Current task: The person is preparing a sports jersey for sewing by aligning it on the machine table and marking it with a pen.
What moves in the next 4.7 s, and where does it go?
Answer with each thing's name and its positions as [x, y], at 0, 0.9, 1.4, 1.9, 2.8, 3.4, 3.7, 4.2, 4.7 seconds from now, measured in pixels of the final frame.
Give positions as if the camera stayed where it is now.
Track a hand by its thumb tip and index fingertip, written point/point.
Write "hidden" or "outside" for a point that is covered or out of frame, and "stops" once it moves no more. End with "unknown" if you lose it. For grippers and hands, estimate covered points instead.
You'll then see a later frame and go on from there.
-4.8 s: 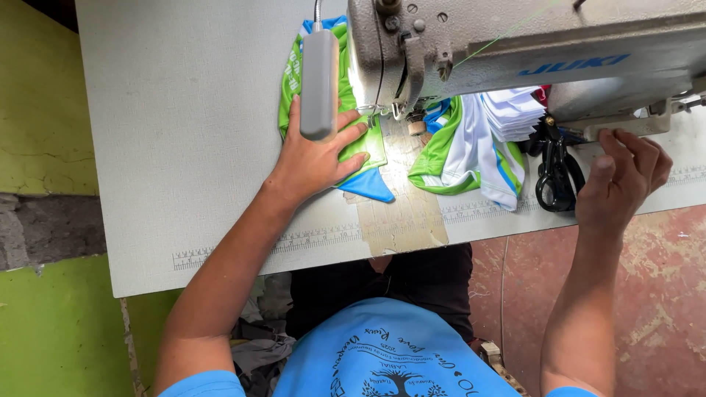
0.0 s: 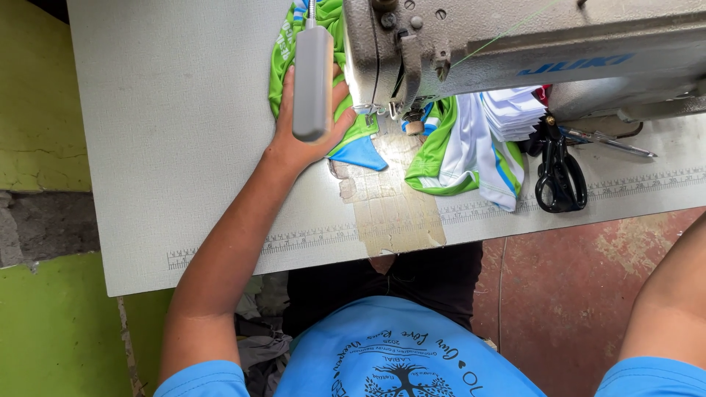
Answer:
green and blue sports jersey: [331, 83] [320, 84] [315, 86] [314, 88] [312, 88] [311, 86] [310, 83] [306, 83] [311, 80]
sewing machine reverse lever: [664, 109] [664, 109] [628, 129] [618, 129] [614, 129] [617, 130] [617, 129] [615, 131] [630, 130]
left hand: [354, 112]/[349, 93] [355, 126]/[350, 122] [352, 138]/[357, 131] [352, 136]/[356, 132] [351, 136]/[356, 131] [350, 132]/[355, 126] [350, 131]/[355, 123] [350, 130]/[352, 124] [338, 113]/[316, 56]

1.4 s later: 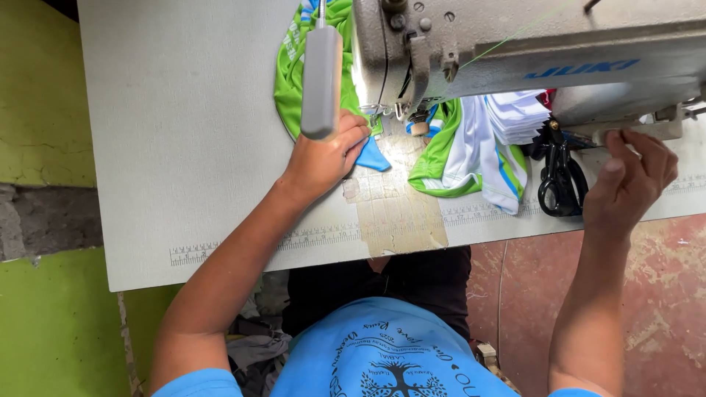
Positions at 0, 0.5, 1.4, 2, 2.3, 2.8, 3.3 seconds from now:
sewing machine reverse lever: [640, 132] [630, 132] [626, 133] [628, 133] [628, 133] [627, 135] [642, 134]
left hand: [364, 138]/[370, 131] [364, 137]/[368, 132] [362, 137]/[367, 131] [362, 133]/[366, 127] [361, 131]/[366, 123] [361, 130]/[364, 124] [350, 113]/[331, 57]
right hand: [613, 158]/[603, 136] [619, 155]/[603, 135] [613, 153]/[599, 138] [615, 155]/[602, 138] [615, 155]/[603, 138] [614, 155]/[603, 139] [614, 150]/[619, 135]

